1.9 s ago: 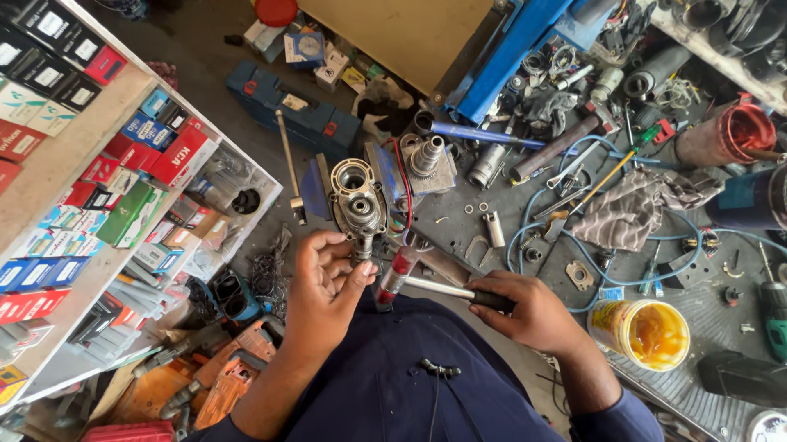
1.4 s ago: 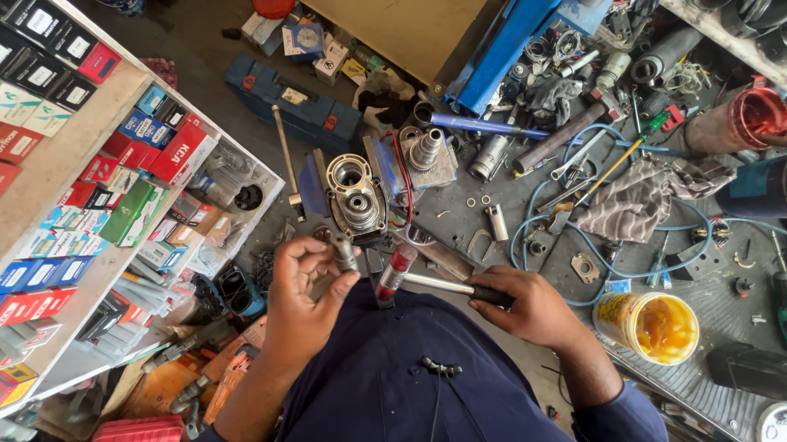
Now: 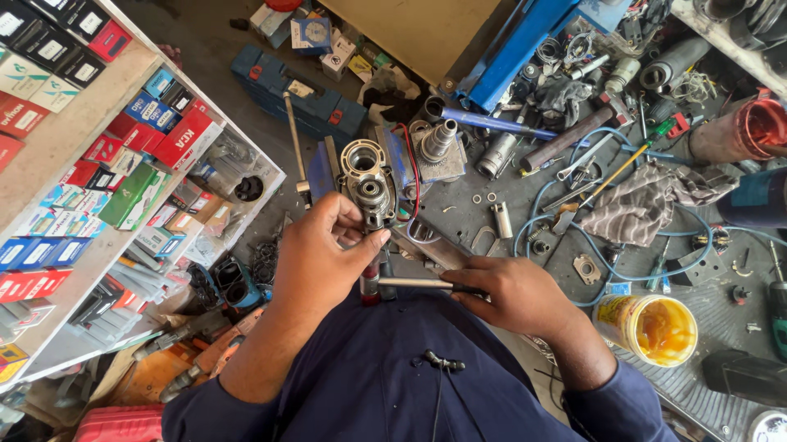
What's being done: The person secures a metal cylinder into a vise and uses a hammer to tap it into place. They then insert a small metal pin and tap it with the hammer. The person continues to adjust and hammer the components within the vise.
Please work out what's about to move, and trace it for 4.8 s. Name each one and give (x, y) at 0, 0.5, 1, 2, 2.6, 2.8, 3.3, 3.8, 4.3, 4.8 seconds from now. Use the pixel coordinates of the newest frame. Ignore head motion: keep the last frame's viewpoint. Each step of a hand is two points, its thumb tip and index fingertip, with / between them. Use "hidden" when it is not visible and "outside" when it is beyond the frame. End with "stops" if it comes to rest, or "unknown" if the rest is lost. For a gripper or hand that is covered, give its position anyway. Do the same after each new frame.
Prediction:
red-faced mallet with black grip: (424, 284) (419, 290) (412, 287) (444, 297) (628, 217) (634, 224) (617, 237) (617, 237) (617, 237) (629, 226)
small steel socket: (374, 221) (373, 222) (374, 222) (332, 227) (392, 280) (411, 273) (418, 280) (445, 305) (458, 213) (478, 187)
left hand: (384, 235)/(361, 226) (384, 233)/(361, 222) (386, 233)/(360, 223) (335, 242)/(326, 222) (400, 281)/(397, 265) (411, 283)/(412, 264) (414, 294)/(417, 274) (451, 317)/(452, 288) (461, 234)/(458, 211) (360, 243)/(323, 214)
right hand: (461, 299)/(447, 280) (455, 304)/(437, 281) (446, 304)/(430, 279) (470, 319)/(464, 292) (580, 248)/(622, 220) (581, 244)/(638, 223) (556, 266)/(579, 250) (434, 320)/(435, 292) (550, 257)/(607, 244) (581, 256)/(593, 245)

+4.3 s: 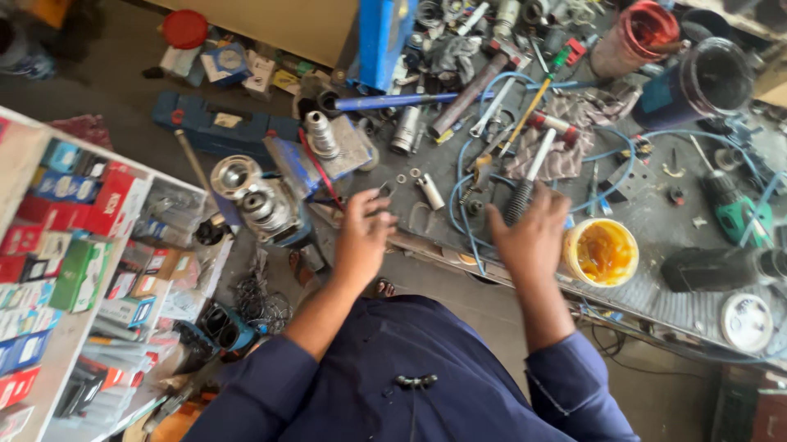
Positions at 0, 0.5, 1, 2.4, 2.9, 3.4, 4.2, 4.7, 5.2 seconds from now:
red-faced mallet with black grip: (532, 172) (545, 161) (365, 295) (359, 321) (341, 317) (337, 325) (354, 318) (372, 306) (318, 303)
small steel socket: (382, 196) (395, 166) stops
power tool body with metal gear housing: (255, 200) (255, 200) (270, 186) (265, 194) (269, 193) (272, 190) (273, 191) (266, 195) (267, 202)
left hand: (391, 216)/(383, 195) (281, 256)/(228, 239) (268, 215)/(223, 161) (298, 219)/(251, 174) (305, 219)/(269, 173) (315, 209)/(264, 164) (315, 210)/(259, 163) (311, 211)/(253, 168) (315, 214)/(254, 171)
right hand: (486, 212)/(532, 184) (516, 202)/(525, 189) (410, 314)/(385, 307) (372, 339)/(369, 304) (350, 343)/(350, 300) (341, 331)/(344, 303) (354, 331)/(368, 287) (360, 314)/(377, 274) (336, 324)/(337, 277)

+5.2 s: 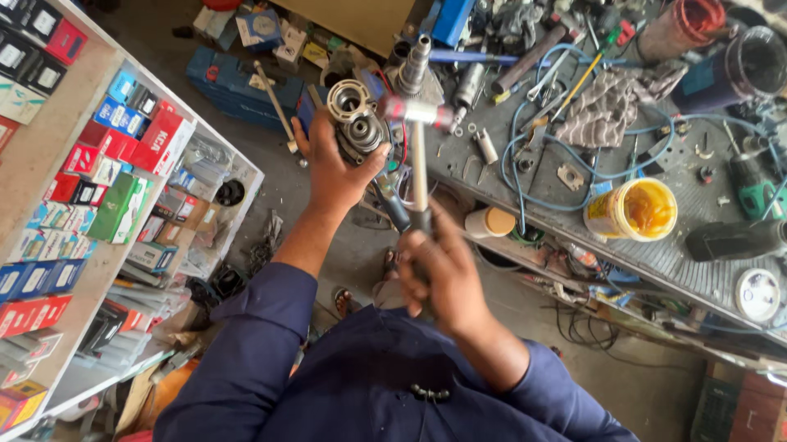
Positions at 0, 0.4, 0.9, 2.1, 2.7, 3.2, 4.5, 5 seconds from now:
red-faced mallet with black grip: (419, 203) (407, 264) (383, 232) (382, 250) (384, 252) (491, 187) (424, 233) (568, 136)
left hand: (393, 144)/(344, 96) (396, 145)/(346, 97) (398, 143)/(355, 101) (398, 143)/(354, 100) (397, 143)/(354, 104) (389, 147)/(346, 104) (388, 144)/(343, 104) (375, 149)/(343, 133)
right hand: (417, 237)/(414, 201) (414, 283)/(420, 256) (424, 264)/(417, 231) (435, 262)/(418, 227) (438, 251)/(423, 223) (500, 212)/(459, 202) (440, 260)/(422, 259) (547, 177)/(586, 140)

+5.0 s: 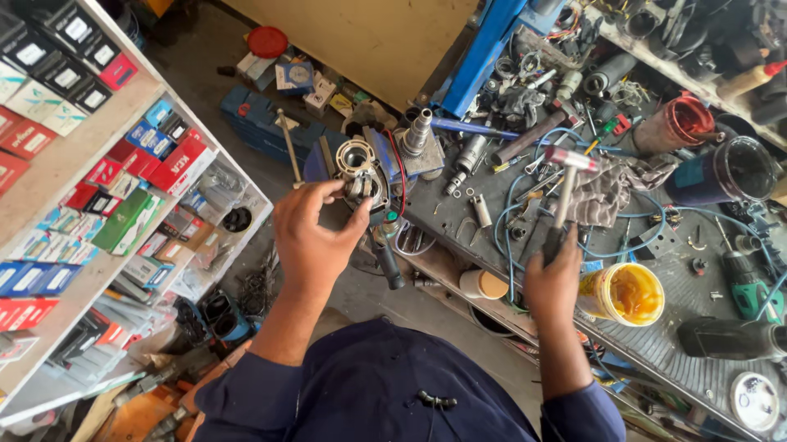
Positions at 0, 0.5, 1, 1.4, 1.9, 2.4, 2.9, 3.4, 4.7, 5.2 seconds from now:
red-faced mallet with black grip: (561, 214) (586, 208) stops
power tool body with metal gear housing: (362, 176) (362, 176) (362, 176) (362, 176) (362, 176) (362, 176) (371, 196) stops
gear shaft with ball bearing: (359, 189) (363, 190) (371, 196) (372, 210) (512, 242) (515, 223) (533, 232) stops
steel vise handle rod: (290, 150) (290, 150) (290, 150) (290, 150) (290, 150) (291, 156) (315, 227) (301, 195) (284, 168) (288, 152)
blue sliding vise jaw: (318, 163) (318, 163) (318, 163) (318, 163) (318, 163) (318, 163) (318, 163) (332, 187) (323, 184) (328, 189)
left hand: (370, 205)/(342, 186) (370, 200)/(348, 181) (358, 207)/(345, 189) (352, 217)/(349, 206) (300, 212)/(304, 202) (286, 172)/(302, 141) (339, 234)/(350, 253) (298, 176)/(332, 179) (230, 133)/(262, 169) (225, 79)/(263, 125)
right hand: (538, 251)/(576, 220) (489, 211)/(520, 186) (370, 215)/(389, 182) (369, 231)/(389, 201) (489, 234)/(515, 224) (483, 216)/(509, 195) (373, 250)/(384, 253) (365, 249)/(376, 250) (360, 252)/(373, 263) (362, 251)/(372, 257)

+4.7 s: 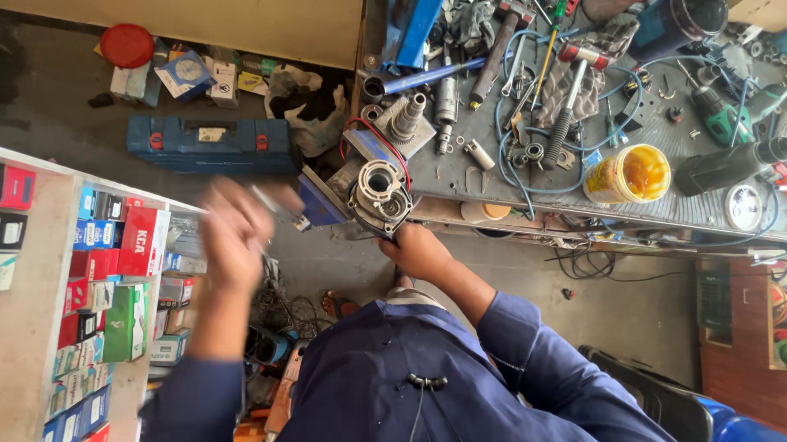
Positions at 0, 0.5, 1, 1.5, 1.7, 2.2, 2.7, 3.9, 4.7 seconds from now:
power tool body with metal gear housing: (380, 195) (380, 197) (373, 200) (364, 199) (363, 196) (366, 191) (376, 188) (376, 199) (403, 209)
steel vise handle rod: (278, 207) (266, 186) (325, 248) (264, 175) (289, 179) (282, 188) (352, 245) (323, 233) (324, 236)
blue sliding vise jaw: (320, 200) (319, 199) (307, 203) (302, 197) (298, 194) (302, 191) (314, 182) (343, 186) (359, 224)
left hand: (213, 207)/(259, 222) (159, 144)/(229, 172) (342, 247)/(370, 254) (120, 82)/(208, 103) (126, 34)/(181, 98) (237, 153)/(244, 138) (369, 264)/(345, 247) (320, 217)/(288, 187) (319, 231)/(315, 205)
right hand: (379, 243)/(394, 245) (381, 240)/(390, 240) (379, 242)/(395, 248) (380, 248)/(381, 223) (380, 246)/(377, 206) (380, 242)/(378, 222) (387, 239)/(390, 229) (373, 214)/(389, 189) (403, 248)/(402, 226)

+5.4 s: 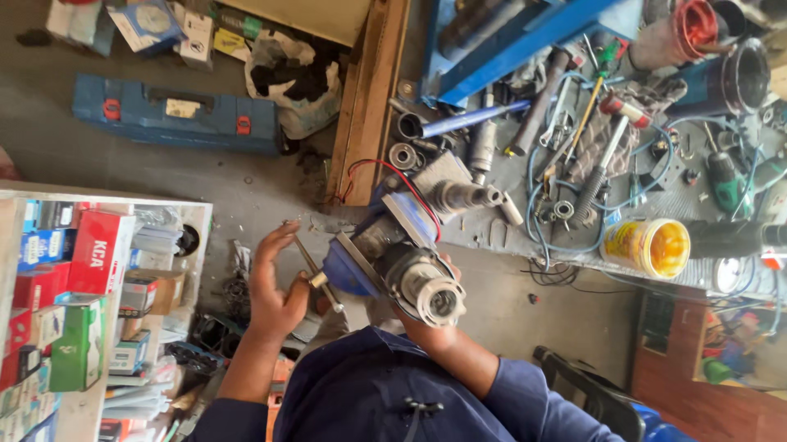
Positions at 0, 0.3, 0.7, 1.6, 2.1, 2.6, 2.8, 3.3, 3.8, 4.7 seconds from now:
power tool body with metal gear housing: (422, 285) (415, 274) (414, 268) (424, 292) (420, 292) (417, 261) (421, 254) (422, 254) (418, 253) (415, 254)
steel vise handle rod: (315, 270) (318, 275) (318, 275) (318, 275) (318, 275) (318, 275) (318, 275) (297, 251) (315, 280) (292, 275)
blue sliding vise jaw: (350, 268) (344, 259) (344, 259) (344, 259) (344, 259) (344, 259) (344, 259) (349, 245) (346, 248) (345, 275)
left hand: (306, 270)/(298, 234) (419, 329)/(388, 275) (433, 313)/(395, 261) (432, 324)/(398, 276) (416, 323)/(385, 273) (375, 350)/(392, 322) (295, 296)/(295, 291) (311, 272)/(321, 218) (332, 312)/(357, 259) (315, 313)/(309, 311)
right hand: (392, 295)/(410, 264) (402, 295)/(420, 250) (424, 301)/(442, 245) (394, 299)/(398, 274) (388, 292)/(401, 263) (388, 274)/(393, 256) (387, 275)/(395, 251) (385, 271)/(402, 243) (377, 275)/(438, 237) (374, 279)/(434, 249)

